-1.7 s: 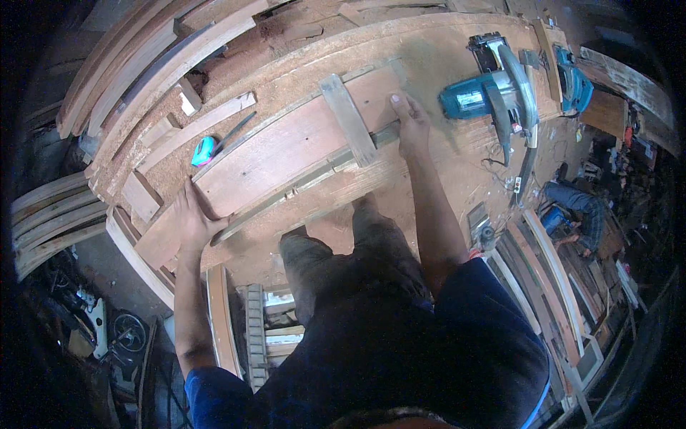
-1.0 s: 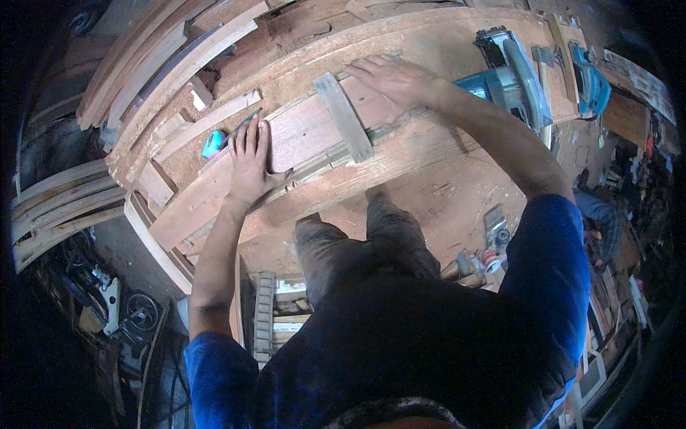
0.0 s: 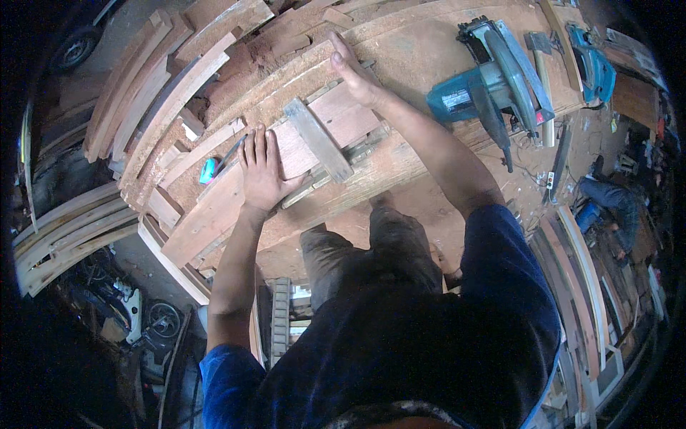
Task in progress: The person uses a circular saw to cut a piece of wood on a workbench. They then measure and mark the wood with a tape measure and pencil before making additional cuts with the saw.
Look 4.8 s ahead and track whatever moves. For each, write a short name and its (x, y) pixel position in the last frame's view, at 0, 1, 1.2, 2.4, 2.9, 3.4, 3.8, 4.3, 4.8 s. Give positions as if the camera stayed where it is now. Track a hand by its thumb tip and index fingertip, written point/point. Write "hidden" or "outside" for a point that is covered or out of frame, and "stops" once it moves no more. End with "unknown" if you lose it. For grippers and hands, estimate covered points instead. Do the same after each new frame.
wide wooden plank: (260, 174) (242, 187) (247, 181) (253, 170) (252, 174) (253, 172) (252, 172) (252, 177) (248, 179)
teal circular saw: (491, 86) (487, 85) (492, 87) (405, 178) (403, 172) (398, 170) (395, 166) (391, 155) (385, 142)
left hand: (304, 174)/(267, 131) (316, 164)/(273, 127) (317, 165)/(275, 127) (308, 162)/(267, 128) (299, 159)/(266, 130) (290, 127)/(267, 121) (291, 127)/(268, 123) stops
right hand: (324, 61)/(329, 34) (477, 118)/(485, 101) (489, 113)/(497, 98) (434, 202)/(433, 187) (432, 201)/(430, 167) (429, 200)/(430, 178) (425, 194)/(428, 179) (426, 183)/(425, 166) (421, 168)/(419, 153)

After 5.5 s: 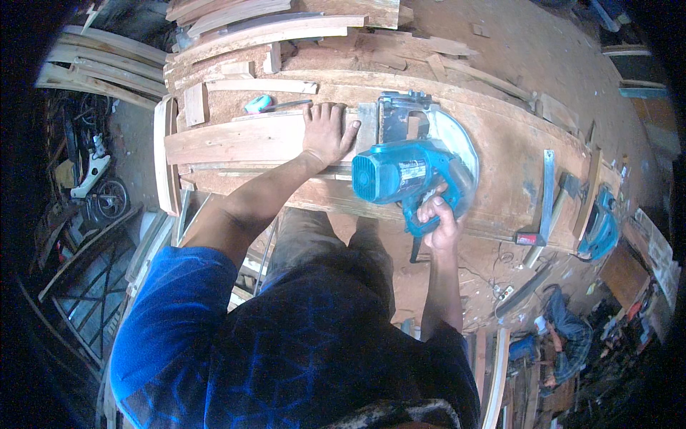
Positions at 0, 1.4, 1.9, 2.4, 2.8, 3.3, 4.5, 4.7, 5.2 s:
wide wooden plank: (287, 136) (258, 181) (258, 181) (240, 185) (219, 158) (272, 132) (308, 137) (314, 137) (316, 150)
teal circular saw: (416, 163) (507, 190) (512, 196) (512, 196) (512, 196) (512, 196) (512, 196) (508, 194) (513, 218)
left hand: (357, 125)/(340, 107) outside outside (247, 189)/(239, 176) (245, 161)/(224, 122) (239, 163)/(234, 116) (330, 168)/(326, 111) (327, 159)/(326, 108) (347, 157)/(344, 108)
right hand: (436, 198)/(440, 187) (483, 203)/(503, 197) (420, 149)/(426, 149) (434, 119)/(440, 117) (423, 136)/(427, 134) (407, 142)/(409, 141) (464, 203)/(491, 201) (474, 210)/(501, 207) (496, 255)/(509, 241)

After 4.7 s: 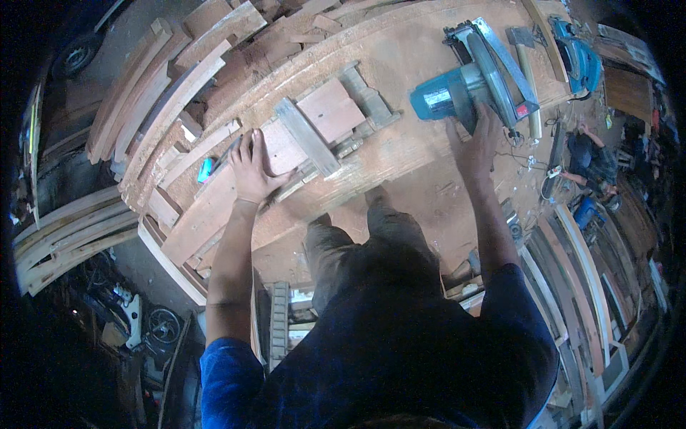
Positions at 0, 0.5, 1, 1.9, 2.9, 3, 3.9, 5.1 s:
teal circular saw: (472, 86) (492, 105) (401, 171) (403, 184) (396, 164) (390, 165) (387, 162) (376, 144)
left hand: (292, 170)/(256, 131) (306, 157)/(270, 119) (303, 154)/(271, 115) (304, 155)/(274, 115) (303, 155)/(271, 116) (303, 155)/(271, 115) (305, 155)/(273, 116) (309, 160)/(276, 117)
right hand: (449, 121)/(471, 102) (495, 150)/(499, 129) (433, 200)/(428, 182) (416, 219)/(413, 198) (425, 197)/(421, 177) (420, 197)/(415, 177) (417, 194)/(418, 179) (412, 166)/(409, 154)

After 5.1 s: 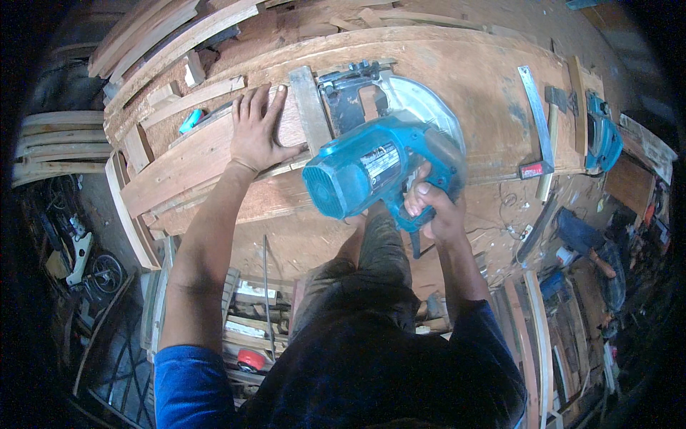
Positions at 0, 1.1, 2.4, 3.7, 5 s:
wide wooden plank: (236, 136) (242, 140) (235, 142) (204, 165) hidden
teal circular saw: (386, 150) (374, 112) (532, 112) (515, 101) (515, 101)
left hand: (303, 147)/(285, 87) (307, 146)/(286, 89) (259, 231)/(238, 219) (193, 192)/(171, 153) unknown
right hand: (420, 186)/(420, 172) (427, 143)/(415, 123) (498, 134)/(513, 114) (321, 133)/(333, 106) (49, 273)/(29, 229)

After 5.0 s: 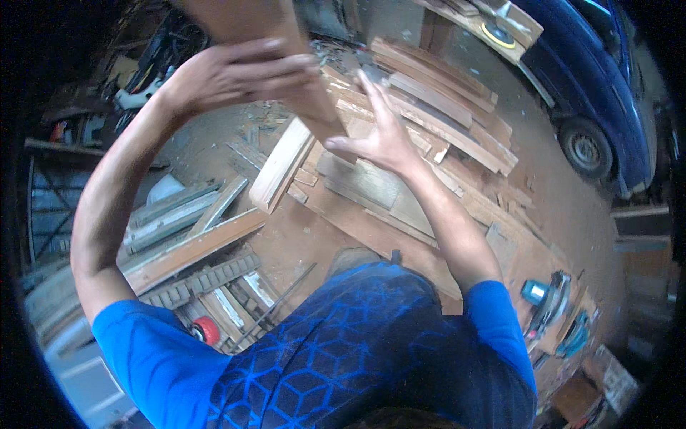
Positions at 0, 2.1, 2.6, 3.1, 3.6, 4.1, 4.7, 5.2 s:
wide wooden plank: (277, 48) (386, 213) (412, 224) stops
turquoise and pink tape measure: hidden (411, 170) (381, 192) (385, 199) (412, 216) (441, 223) (502, 268) (500, 268)
left hand: (255, 76)/(310, 78) (342, 183)/(345, 187) (373, 184)/(377, 186) (368, 187)/(372, 192) (321, 159)/(320, 163) (343, 166)/(334, 157) (488, 270)/(497, 254) (490, 270)/(500, 256)
right hand: (334, 133)/(359, 87) (408, 168)/(412, 168) (367, 194)/(379, 187) (372, 201)/(383, 191) (402, 217)/(405, 208) (433, 226)/(440, 219) (496, 267)/(503, 259) (579, 306)/(587, 301)

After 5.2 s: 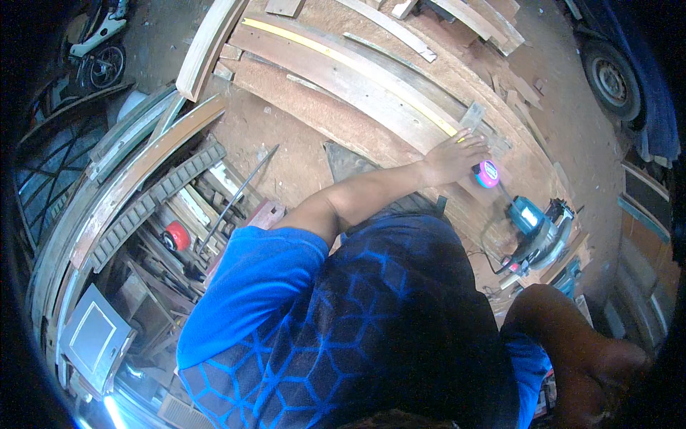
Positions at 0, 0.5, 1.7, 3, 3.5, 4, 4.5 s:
turquoise and pink tape measure: (487, 174) (490, 176) (492, 179) (464, 158) (352, 108) (323, 87) (277, 23)
dark pencil: hidden hidden (427, 127) (506, 177) (507, 264) (501, 314) (494, 345)
steel try square with red handle: (542, 256) (542, 256) (542, 256) (542, 256) (542, 256) (515, 240) (517, 327)
left hand: (472, 172)/(489, 157) (475, 173)/(493, 159) (485, 181)/(495, 164) (449, 157)/(465, 141) (346, 124)/(357, 98) (323, 106)/(326, 78) (269, 37)/(263, 22)
right hand: (583, 359)/(601, 367) (607, 165)/(621, 165) (406, 107)/(412, 114) (496, 145)/(484, 145) (495, 195)/(497, 191) (508, 256)/(507, 263) (498, 320)/(496, 321)

